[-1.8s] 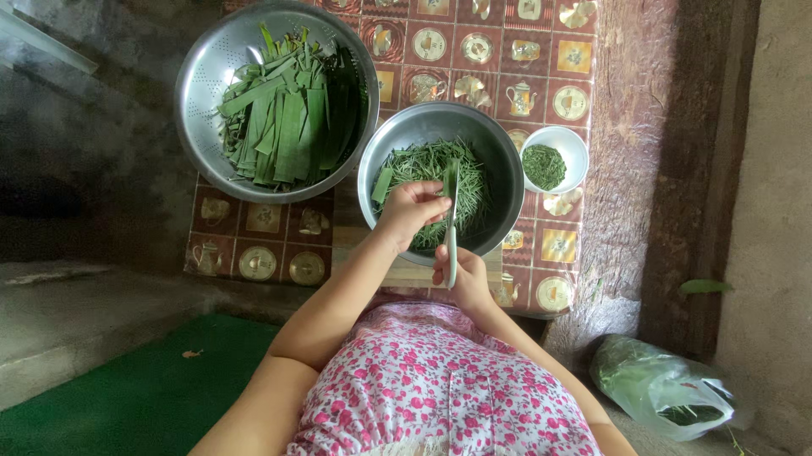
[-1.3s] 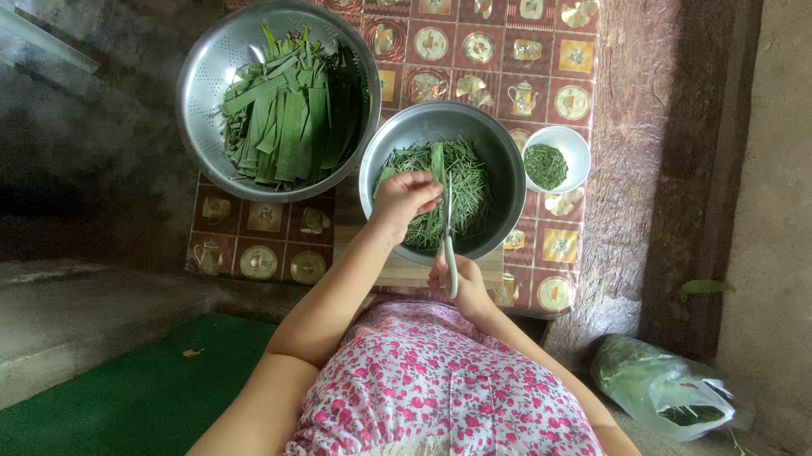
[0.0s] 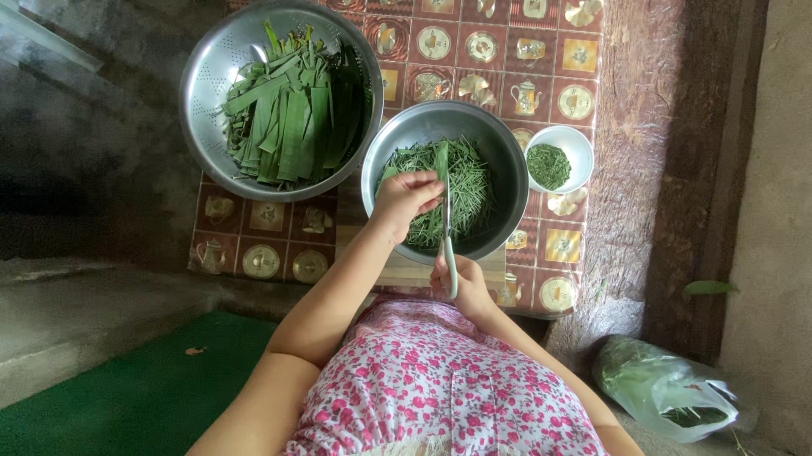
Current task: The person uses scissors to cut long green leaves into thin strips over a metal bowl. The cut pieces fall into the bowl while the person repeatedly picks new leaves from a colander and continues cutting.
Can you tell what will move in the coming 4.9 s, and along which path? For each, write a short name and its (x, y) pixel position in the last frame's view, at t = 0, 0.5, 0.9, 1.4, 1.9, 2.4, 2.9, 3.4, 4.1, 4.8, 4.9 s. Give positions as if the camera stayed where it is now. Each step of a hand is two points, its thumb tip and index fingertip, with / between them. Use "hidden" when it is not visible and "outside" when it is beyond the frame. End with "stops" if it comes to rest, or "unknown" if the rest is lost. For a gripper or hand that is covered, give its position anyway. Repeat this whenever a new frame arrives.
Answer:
scissors with pale green handles: (447, 237) (447, 234) (453, 222) (447, 235) (449, 228) (448, 234) (446, 233) (454, 225) (489, 230) (449, 241) (444, 242)
narrow green leaf piece: (441, 162) (444, 161) (451, 180) (444, 159) (449, 174) (441, 162) (446, 160) (455, 179) hidden hidden hidden
short green leaf piece: (387, 175) (387, 175) (387, 175) (387, 175) (387, 175) (387, 175) (387, 175) (387, 175) (400, 170) (411, 167) (421, 165)
left hand: (438, 186)/(439, 177) (441, 186)/(442, 176) (446, 201)/(446, 190) (439, 185)/(441, 176) (445, 197)/(445, 188) (436, 186)/(438, 176) (440, 185)/(441, 175) (451, 200)/(452, 193) (393, 182)/(393, 160) (415, 176)/(415, 175) (430, 184)/(429, 178)
right hand: (440, 256)/(436, 276) (437, 254)/(433, 274) (440, 240)/(437, 261) (439, 253)/(434, 271) (441, 246)/(435, 265) (442, 252)/(435, 273) (437, 254)/(434, 274) (442, 242)/(438, 264) (478, 261)/(458, 258) (455, 254)/(439, 283) (443, 259)/(433, 286)

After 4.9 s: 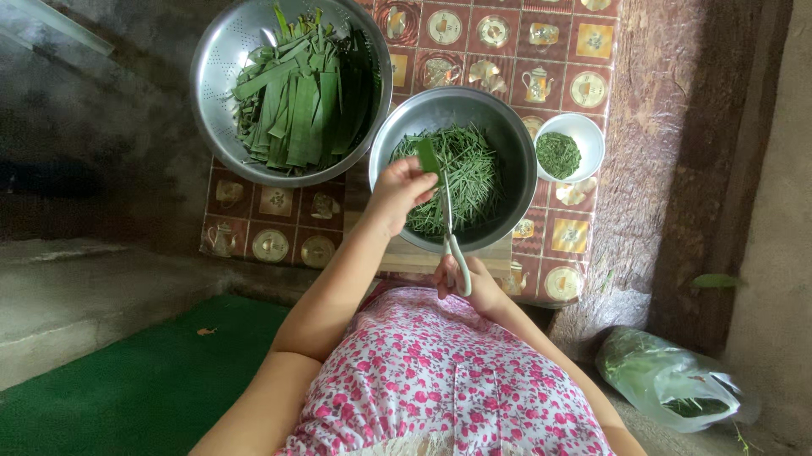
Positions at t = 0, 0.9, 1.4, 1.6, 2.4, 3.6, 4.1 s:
scissors with pale green handles: (449, 236) (458, 224) (450, 230) (451, 229) (453, 221) stops
short green leaf piece: (428, 158) (452, 171) (436, 154) (440, 153) (441, 164) (446, 167) (449, 170)
left hand: (436, 177)/(435, 170) (455, 193)/(455, 171) (443, 176)/(442, 154) (444, 175)/(443, 152) (445, 184)/(447, 169) (447, 190)/(447, 173) (449, 191)/(447, 177)
right hand: (448, 253)/(437, 280) (449, 245)/(439, 269) (444, 250)/(433, 273) (443, 249)/(433, 274) (443, 240)/(435, 267) (451, 236)/(441, 261) (442, 239)/(434, 264)

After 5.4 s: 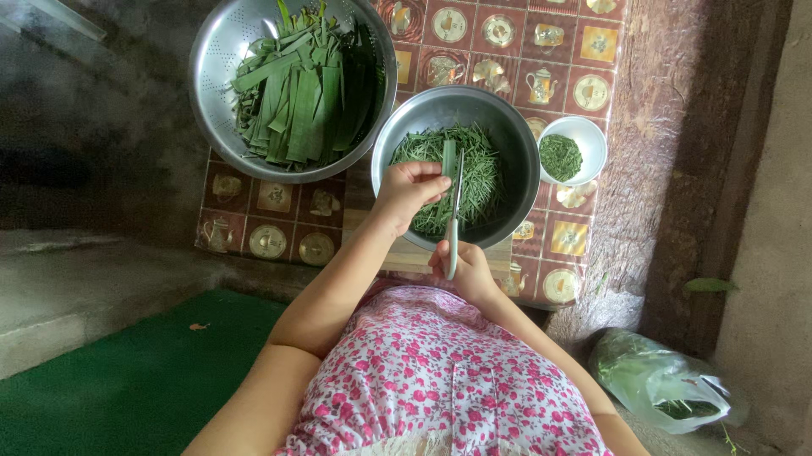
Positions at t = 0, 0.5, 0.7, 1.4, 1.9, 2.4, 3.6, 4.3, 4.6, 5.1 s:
scissors with pale green handles: (454, 219) (451, 228) (452, 225) (451, 230) (450, 226) (455, 221) (453, 222) (453, 214) (455, 216) (471, 214)
left hand: (447, 181)/(445, 170) (447, 175)/(446, 161) (449, 181)/(446, 166) (444, 174)/(445, 164) (448, 181)/(448, 167) (447, 185)/(449, 174) (453, 183)/(455, 173) (450, 191)/(450, 176) (443, 201)/(445, 190) (310, 136)/(301, 117)
right hand: (442, 240)/(434, 265) (439, 249)/(432, 270) (441, 245)/(433, 269) (443, 250)/(432, 270) (439, 246)/(430, 269) (445, 239)/(433, 263) (442, 243)/(434, 267) (443, 236)/(434, 261) (442, 236)/(434, 260) (466, 245)/(489, 249)

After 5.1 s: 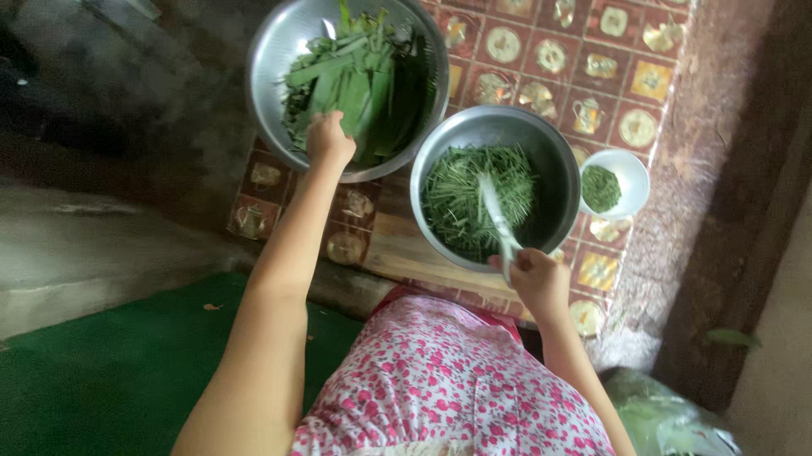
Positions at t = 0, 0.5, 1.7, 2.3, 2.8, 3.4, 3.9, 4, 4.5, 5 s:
scissors with pale green handles: (501, 228) (506, 234) (417, 215) (477, 241) (483, 245) (490, 233) (489, 236) (485, 242) (480, 241) (494, 229)
long broad green leaf: (353, 104) (348, 108) (384, 178) (467, 156) (486, 160) (498, 183) (487, 169) (482, 160) (486, 159) (500, 186)
left hand: (350, 133)/(343, 114) (356, 134)/(342, 119) (403, 175)/(404, 181) (469, 184)/(471, 182) (482, 190)/(484, 176) (488, 215)/(493, 193) (483, 200)/(484, 192) (479, 189)/(479, 180) (482, 187)/(483, 174) (490, 216)/(494, 199)
right hand: (494, 258)/(515, 264) (497, 256)/(489, 267) (411, 228)/(410, 253) (471, 263)/(469, 280) (473, 264)/(470, 281) (479, 253)/(473, 271) (479, 256)/(471, 268) (476, 260)/(469, 274) (469, 261)/(463, 277) (482, 247)/(473, 264)

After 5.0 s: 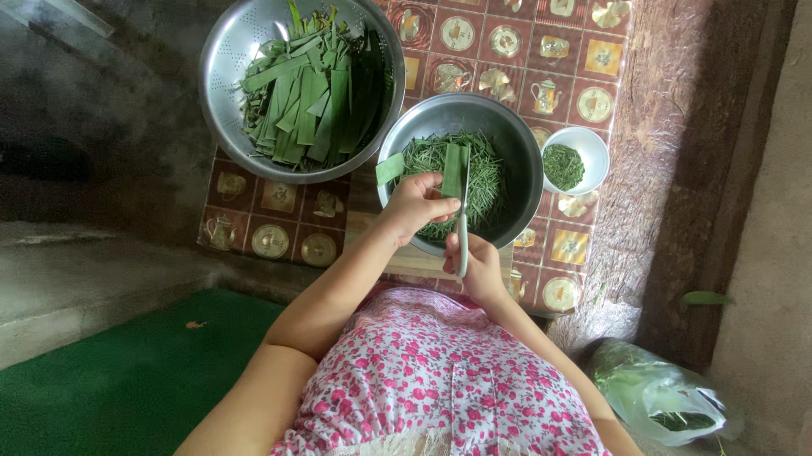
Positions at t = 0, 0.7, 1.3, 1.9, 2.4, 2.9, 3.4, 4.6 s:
scissors with pale green handles: (463, 215) (452, 229) (463, 217) (453, 229) (457, 223) (467, 214) (454, 230) (452, 229)
long broad green leaf: (454, 170) (441, 139) (458, 163) (442, 141) (453, 151) (459, 168) (448, 147) (446, 144)
left hand: (457, 203)/(461, 185) (447, 172)/(448, 163) (460, 196)/(463, 178) (446, 172)/(448, 165) (454, 185)/(455, 173) (456, 201)/(458, 194) (450, 180)/(452, 170) (449, 177)/(449, 165)
right hand: (453, 235)/(447, 253) (441, 248)/(440, 265) (452, 237)/(447, 255) (443, 248)/(438, 262) (446, 241)/(441, 259) (457, 234)/(449, 253) (444, 249)/(440, 267) (442, 248)/(438, 263)

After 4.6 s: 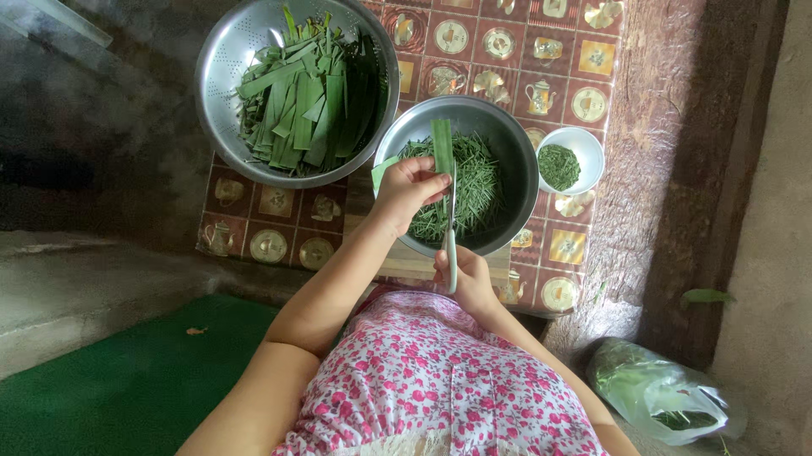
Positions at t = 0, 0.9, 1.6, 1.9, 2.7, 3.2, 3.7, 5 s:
scissors with pale green handles: (450, 231) (461, 220) (452, 230) (463, 217) (450, 233) (459, 219) (450, 231) (461, 218)
long broad green leaf: (443, 147) (450, 165) (449, 153) (461, 174) (446, 156) (455, 174) (443, 147) (452, 169)
left hand: (446, 179)/(446, 167) (451, 197)/(455, 191) (449, 187)/(450, 177) (458, 205)/(460, 199) (443, 188)/(445, 176) (451, 206)/(454, 193) (443, 181)/(444, 172) (447, 202)/(449, 194)
right hand: (440, 250)/(437, 265) (450, 240)/(445, 256) (441, 250)/(437, 266) (450, 237)/(446, 253) (438, 254)/(435, 267) (447, 239)/(443, 256) (439, 252)/(436, 263) (448, 236)/(441, 253)

